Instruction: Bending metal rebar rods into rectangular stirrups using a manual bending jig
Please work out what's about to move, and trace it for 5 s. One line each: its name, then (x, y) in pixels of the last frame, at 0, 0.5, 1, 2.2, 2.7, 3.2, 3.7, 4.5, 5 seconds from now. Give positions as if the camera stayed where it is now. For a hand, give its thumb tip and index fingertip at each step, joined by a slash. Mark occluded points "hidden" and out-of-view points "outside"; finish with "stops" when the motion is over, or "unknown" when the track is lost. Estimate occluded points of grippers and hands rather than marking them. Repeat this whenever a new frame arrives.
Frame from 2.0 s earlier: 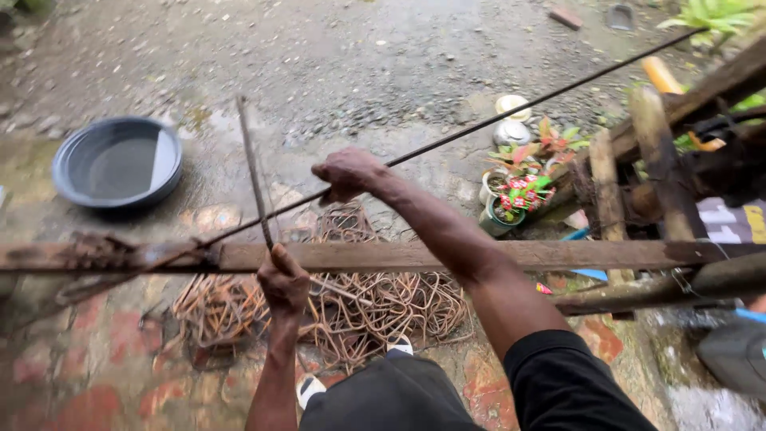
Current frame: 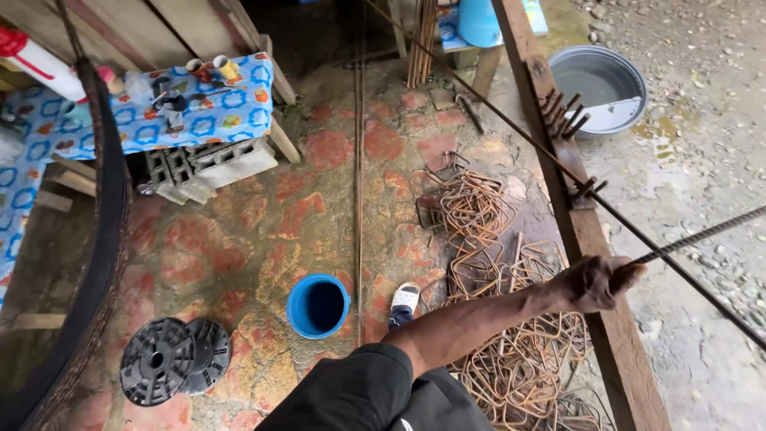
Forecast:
hacksaw with bent rebar frame: (694, 238) (699, 223) (696, 231) (680, 257) (656, 276) (634, 261) (641, 273) (632, 270) (641, 271)
long rusty rebar rod: hidden hidden (611, 224) (605, 262) (593, 269) (598, 274) (595, 268) (604, 267) (603, 265)
left hand: (645, 271)/(624, 285) (626, 270)/(619, 268) (614, 274)/(613, 279) (610, 290)/(608, 294) (572, 312)/(562, 314) (548, 290)/(541, 273) (553, 304)/(542, 300) (544, 298)/(536, 293) (558, 292)/(544, 291)

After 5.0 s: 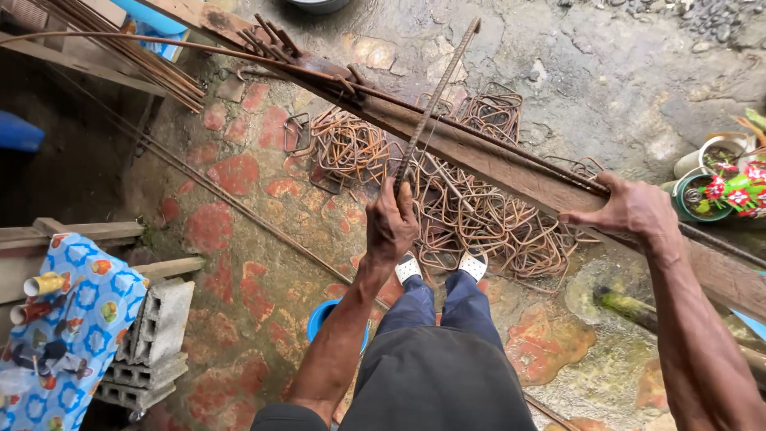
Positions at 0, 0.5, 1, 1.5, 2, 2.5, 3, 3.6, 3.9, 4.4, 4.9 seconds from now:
hacksaw with bent rebar frame: (434, 104) (438, 104) (405, 167) (419, 136) (450, 67) (449, 65) (405, 162) (397, 176) (463, 52) (436, 104) (403, 174)
long rusty rebar rod: (425, 114) (418, 109) (415, 108) (410, 109) (421, 109) (421, 110) (426, 111) (428, 122) (432, 125) (427, 125) (423, 121)
left hand: (406, 187)/(402, 192) (405, 193)/(401, 196) (374, 254)/(365, 242) (383, 229)/(385, 234) (420, 146)/(423, 152) (416, 156)/(418, 165) (373, 248)/(372, 247) (365, 252)/(369, 245) (430, 130)/(430, 135) (405, 180)/(413, 177) (370, 253)/(368, 247)

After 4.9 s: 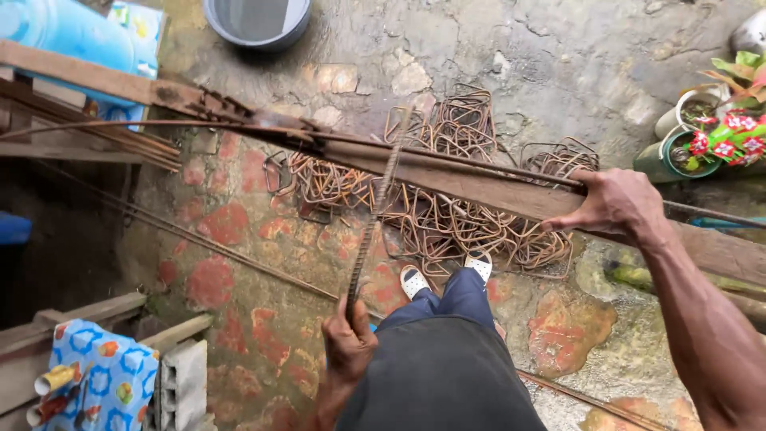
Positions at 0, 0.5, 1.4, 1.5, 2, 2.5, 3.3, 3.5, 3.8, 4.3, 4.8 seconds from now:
hacksaw with bent rebar frame: (379, 206) (392, 148) (385, 170) (406, 70) (369, 204) (385, 172) (373, 194) (410, 65) (384, 174) (410, 80) (407, 69)
long rusty rebar rod: (389, 146) (387, 144) (393, 146) (392, 140) (388, 143) (385, 140) (396, 146) (405, 144) (390, 144) (394, 137) (401, 146)
left hand: (362, 294)/(360, 286) (377, 238)/(370, 218) (372, 244)/(378, 247) (386, 177)/(393, 185) (356, 288)/(359, 288) (367, 264)/(373, 269) (356, 284)/(358, 290) (391, 163)/(392, 178) (364, 267)/(369, 280) (392, 175)/(395, 178) (385, 169)/(389, 187)
right hand: (543, 225)/(574, 189) (546, 223)/(567, 173) (543, 228)/(575, 195) (546, 229)/(575, 192) (544, 226)/(564, 176) (545, 227)/(577, 193) (545, 230)/(572, 193) (545, 230)/(573, 193) (544, 229)/(565, 182) (547, 227)/(568, 175) (544, 232)/(576, 197)

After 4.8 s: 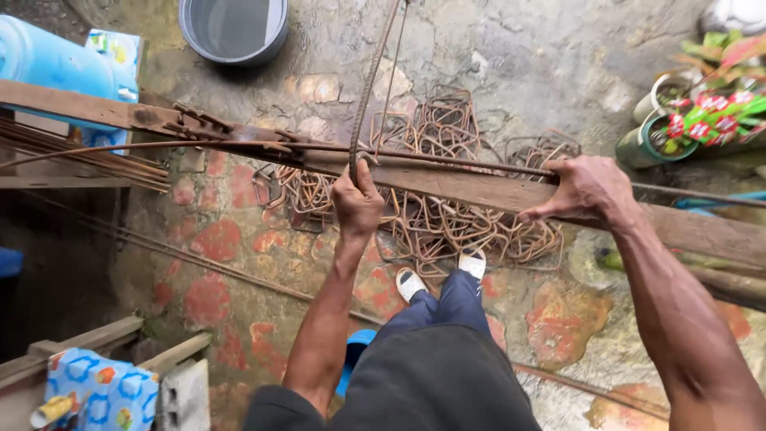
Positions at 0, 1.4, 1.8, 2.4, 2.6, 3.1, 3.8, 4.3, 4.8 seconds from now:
hacksaw with bent rebar frame: (375, 78) (381, 91) (380, 90) (378, 89) (376, 79) (367, 57) (357, 46) (344, 43) (351, 31)
long rusty rebar rod: (377, 152) (471, 172) (463, 166) (461, 165) (470, 149) (469, 121) (532, 100) (546, 78) (424, 103)
right hand: (520, 225)/(549, 189) (520, 230)/(548, 197) (520, 227)/(542, 192) (520, 223)/(547, 195) (529, 181)/(560, 176) (538, 117)/(581, 135) (553, 114)/(586, 111) (539, 103)/(582, 79) (545, 102)/(577, 63)

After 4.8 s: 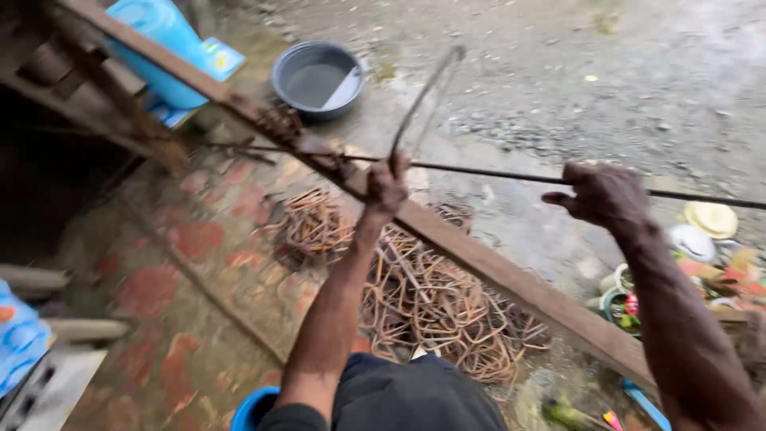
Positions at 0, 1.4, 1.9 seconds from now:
hacksaw with bent rebar frame: (425, 102) (402, 95) (384, 113)
long rusty rebar rod: (455, 169) (416, 164) (409, 167)
left hand: (402, 155)/(406, 173) (383, 168)/(393, 171) (367, 190)/(375, 193)
right hand: (542, 199)/(569, 184) (451, 169)/(472, 180) (450, 168)/(468, 185)

